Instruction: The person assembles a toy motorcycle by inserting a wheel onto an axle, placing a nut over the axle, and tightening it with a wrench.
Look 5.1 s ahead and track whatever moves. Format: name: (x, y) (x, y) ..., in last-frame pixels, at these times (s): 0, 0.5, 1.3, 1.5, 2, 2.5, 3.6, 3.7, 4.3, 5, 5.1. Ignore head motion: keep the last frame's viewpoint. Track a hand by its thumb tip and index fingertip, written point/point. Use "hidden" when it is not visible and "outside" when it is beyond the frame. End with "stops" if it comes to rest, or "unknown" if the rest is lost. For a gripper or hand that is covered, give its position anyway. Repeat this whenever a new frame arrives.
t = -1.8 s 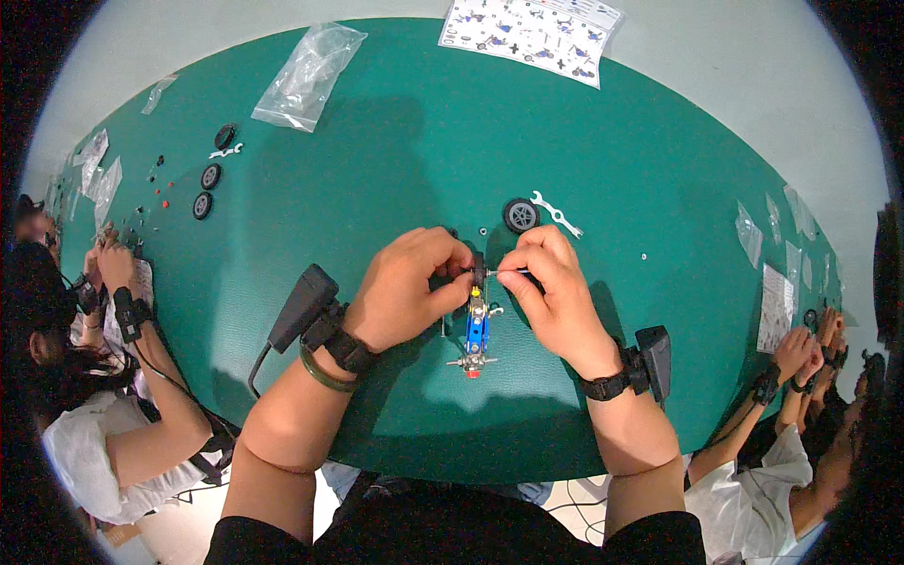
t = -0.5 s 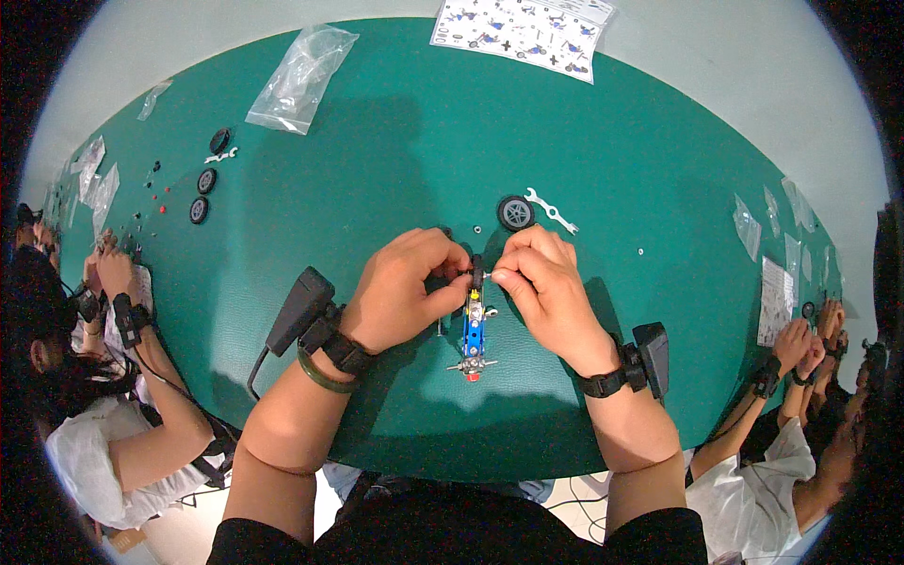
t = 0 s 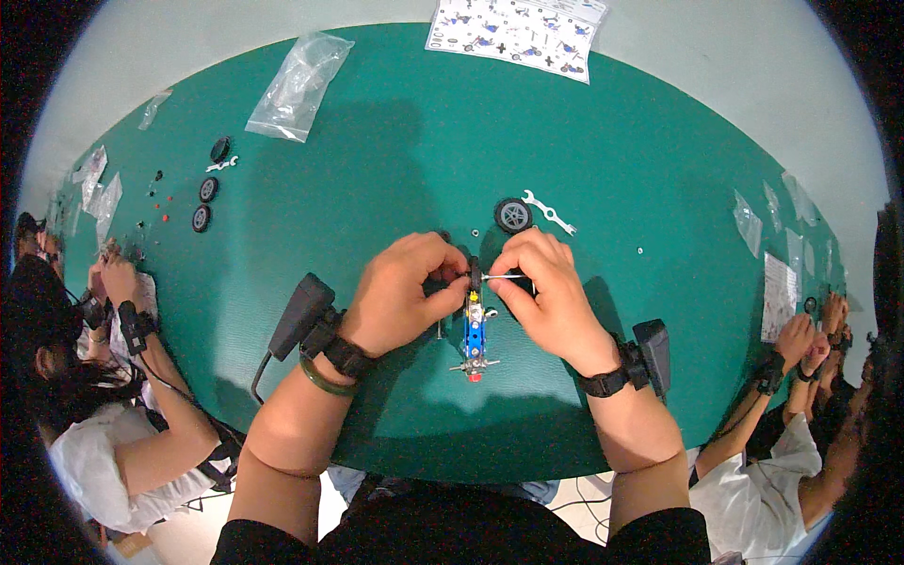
silver hex key: (507, 277) (489, 277) (489, 276) (487, 276) hidden hidden (512, 275) stops
small silver nut: (475, 233) (475, 233) (475, 233) (475, 233) (475, 233) hidden (454, 265) (449, 270) (454, 278) stops
left hand: (461, 286)/(455, 271) (461, 286)/(456, 273) (462, 285)/(457, 272) (457, 280)/(453, 266) (444, 231)/(448, 211) (458, 237)/(468, 214) (440, 265)/(440, 254) (442, 272)/(443, 260) (449, 290)/(445, 274) stops
right hand: (498, 285)/(502, 272) (498, 283)/(503, 279) (495, 283)/(502, 278) (495, 283)/(501, 276) (531, 234)/(530, 238) (521, 235)/(523, 234) (496, 281)/(503, 276) (494, 286)/(501, 282) (504, 279)/(506, 275) (500, 283)/(505, 277) unknown

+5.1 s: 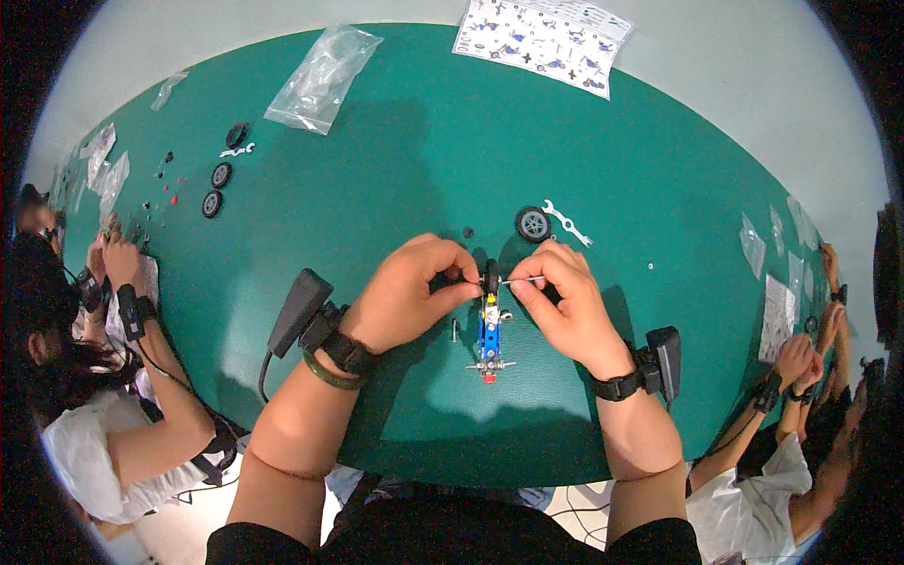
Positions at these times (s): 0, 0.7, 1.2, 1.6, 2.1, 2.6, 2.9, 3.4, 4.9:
silver hex key: (527, 279) (525, 278) (527, 278) (530, 276) (529, 277) (512, 276) (521, 276) (521, 276) (508, 278)

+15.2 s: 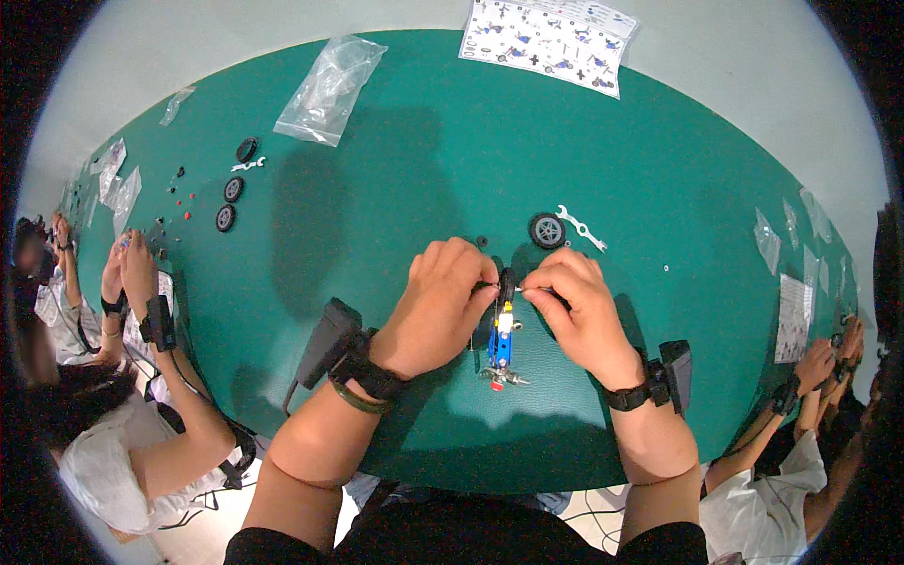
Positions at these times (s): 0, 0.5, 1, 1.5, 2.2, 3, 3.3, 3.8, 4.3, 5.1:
blue toy motorcycle: (503, 335) (495, 334) (494, 332) (490, 335) (498, 336) (492, 334) (491, 335) (488, 334) (485, 332) (491, 336)

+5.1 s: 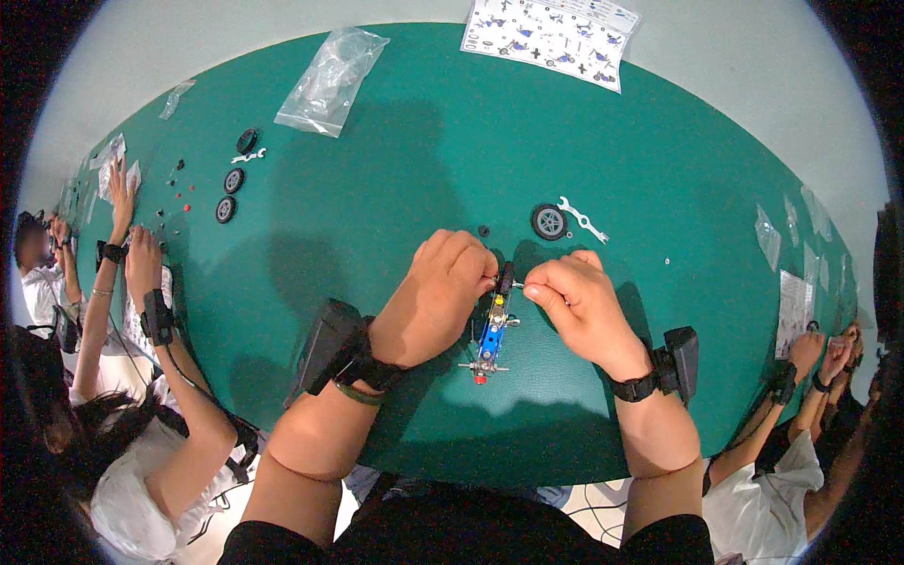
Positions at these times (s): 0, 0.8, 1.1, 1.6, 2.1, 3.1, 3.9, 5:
blue toy motorcycle: (494, 328) (514, 321) (498, 316) (507, 320) (501, 321) (489, 332) stops
silver hex key: (521, 285) (588, 233) (609, 217) stops
flat silver wrench: (583, 220) (583, 220) (583, 220) (575, 222) (562, 266) (546, 286) (541, 287) (533, 282)
left hand: (487, 284)/(487, 271) (504, 292)/(517, 284) (508, 285)/(516, 271) (517, 297)/(527, 280) (514, 290)/(524, 279) (514, 297)/(528, 277) (517, 303)/(532, 283) (513, 292)/(525, 280)
right hand: (529, 290)/(538, 292) (543, 279)/(540, 277) (610, 232)/(613, 221) (588, 240)/(592, 224) (565, 276)/(577, 264) (551, 287)/(558, 264) (544, 285)/(554, 266) (537, 287)/(544, 272)

